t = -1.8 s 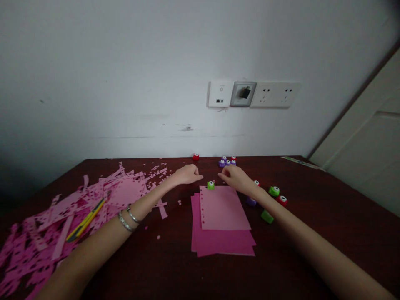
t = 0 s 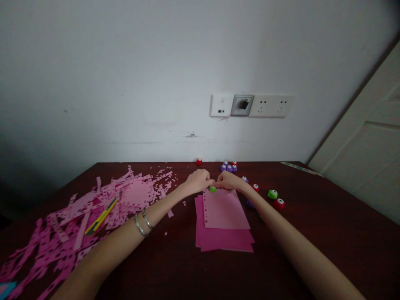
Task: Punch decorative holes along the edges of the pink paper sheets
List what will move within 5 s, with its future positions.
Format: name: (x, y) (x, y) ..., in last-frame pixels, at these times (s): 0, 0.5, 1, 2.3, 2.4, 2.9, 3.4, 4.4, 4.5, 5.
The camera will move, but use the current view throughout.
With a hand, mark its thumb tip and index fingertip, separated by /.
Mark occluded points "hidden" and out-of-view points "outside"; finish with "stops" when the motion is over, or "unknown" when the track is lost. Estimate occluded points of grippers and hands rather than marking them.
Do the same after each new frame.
green craft punch: (213, 189) (213, 188) (213, 187) (269, 185) stops
light pink paper sheet with punched holes: (224, 209) (225, 209) (226, 211) (224, 219) stops
left hand: (215, 183)/(208, 186) (232, 237)/(226, 210) (231, 244)/(227, 214) (228, 249)/(225, 221) (227, 236)/(224, 213) (218, 172)/(219, 171) (222, 171)/(220, 170) (223, 171)/(221, 170) (222, 171)/(220, 170) (216, 177)/(216, 175)
right hand: (210, 185)/(221, 188) (217, 191)/(215, 184) (215, 190)/(214, 186) (269, 186)/(271, 185) (267, 182)/(269, 180) (226, 167)/(224, 166) (229, 169)/(226, 166) (228, 170)/(224, 169) (227, 170)/(224, 169) (220, 177)/(216, 173)

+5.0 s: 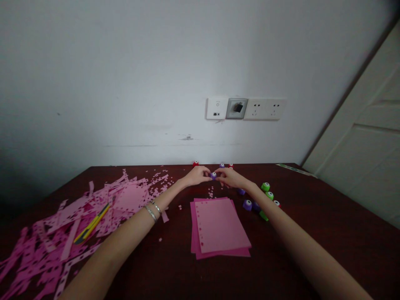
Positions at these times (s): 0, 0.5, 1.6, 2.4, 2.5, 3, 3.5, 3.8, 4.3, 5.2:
purple craft punch: (214, 176) (209, 192) stops
light pink paper sheet with punched holes: (220, 223) (220, 223) (221, 224) (218, 219) (219, 219) (217, 217) (217, 213) stops
left hand: (213, 180)/(212, 178) (207, 195)/(206, 192) (200, 212)/(195, 204) (198, 198)/(196, 202) (197, 198)/(196, 200) (196, 197)/(195, 199) (196, 194)/(195, 197) (197, 193)/(195, 196) (199, 178)/(193, 183) (214, 191)/(203, 193)
right hand: (216, 179)/(213, 176) (212, 193)/(209, 192) (222, 204)/(218, 202) (223, 196)/(223, 200) (223, 195)/(223, 199) (222, 195)/(223, 198) (222, 192)/(221, 196) (221, 190)/(220, 194) (217, 180)/(224, 189) (206, 191)/(216, 197)

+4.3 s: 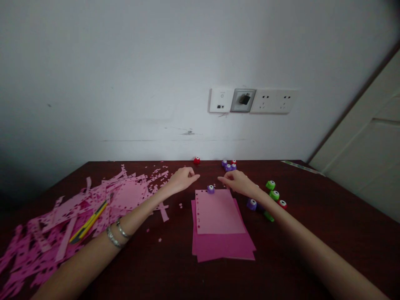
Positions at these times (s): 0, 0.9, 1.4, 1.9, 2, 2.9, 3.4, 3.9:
purple craft punch: (211, 189) (211, 190) (210, 190) (212, 188) (212, 188) (236, 170) (282, 175) (283, 182)
left hand: (200, 176)/(195, 180) (216, 190)/(204, 191) (217, 189)/(206, 192) (214, 191)/(209, 194) (218, 208)/(214, 207) (225, 233)/(223, 213) stops
right hand: (219, 178)/(227, 188) (207, 189)/(218, 196) (208, 190)/(219, 195) (211, 182)/(220, 189) (213, 185)/(217, 186) (237, 173)/(238, 170) (280, 176)/(284, 179) (285, 182)/(287, 182)

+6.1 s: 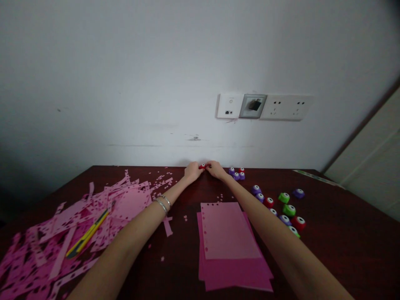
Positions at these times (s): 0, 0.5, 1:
red craft punch: (202, 167) (210, 168) (217, 191)
left hand: (204, 169)/(199, 169) (209, 171)/(209, 172) (217, 196)/(217, 193)
right hand: (207, 167)/(204, 168) (213, 171)/(208, 168) (221, 194)/(216, 190)

